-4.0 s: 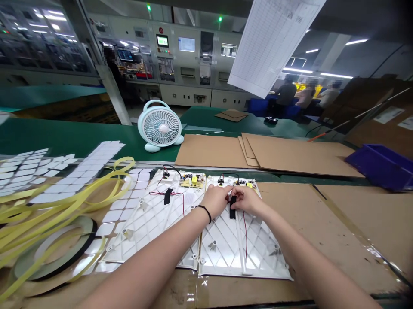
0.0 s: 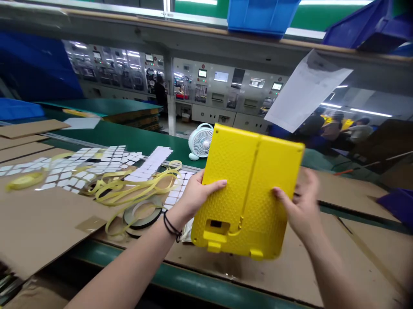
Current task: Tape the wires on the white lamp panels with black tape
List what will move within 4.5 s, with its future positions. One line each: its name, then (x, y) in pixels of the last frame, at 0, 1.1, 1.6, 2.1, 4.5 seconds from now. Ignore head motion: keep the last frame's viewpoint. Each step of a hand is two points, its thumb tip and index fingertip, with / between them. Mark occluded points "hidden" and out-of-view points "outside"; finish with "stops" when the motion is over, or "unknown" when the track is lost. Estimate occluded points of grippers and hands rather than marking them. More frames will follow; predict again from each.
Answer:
folding lamp housing, white inside and yellow outside: (247, 192) (221, 220) (247, 215) (47, 206) outside
clear strip of white square stickers: (177, 191) (177, 191) (177, 191) hidden (192, 208)
left hand: (226, 184)/(225, 175) (209, 191)/(207, 182) (207, 230)/(199, 190) outside outside
right hand: (267, 188)/(284, 172) (243, 191)/(238, 189) (257, 243)/(257, 232) unknown

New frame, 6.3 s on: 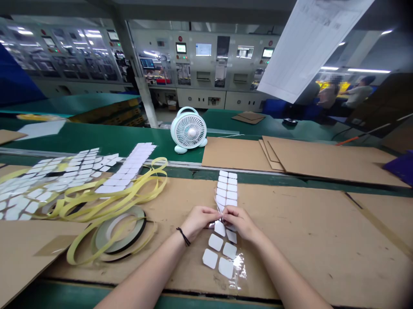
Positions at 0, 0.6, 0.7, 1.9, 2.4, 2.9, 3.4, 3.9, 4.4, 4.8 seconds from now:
clear strip of white square stickers: (224, 221) (223, 220) (223, 220) (219, 217) (217, 214) (215, 215) (214, 216) (213, 215) (209, 213) (207, 211)
white square sticker: hidden hidden hidden (220, 209) (224, 200) (227, 192) (227, 190) (230, 189) (233, 183) (233, 181)
left hand: (225, 215)/(223, 217) (223, 214)/(223, 217) (222, 213)/(222, 216) (221, 209)/(219, 209) (212, 209)/(214, 205) (220, 217)/(215, 203) (225, 216)/(217, 204) (223, 214)/(217, 200) (218, 210)/(212, 197) (209, 210)/(194, 187)
right hand: (223, 216)/(227, 221) (221, 215)/(224, 219) (222, 215)/(225, 219) (223, 216)/(224, 210) (226, 212)/(231, 197) (222, 213)/(230, 196) (223, 214)/(231, 199) (226, 211)/(235, 198) (231, 204)/(233, 190) (225, 210)/(233, 189)

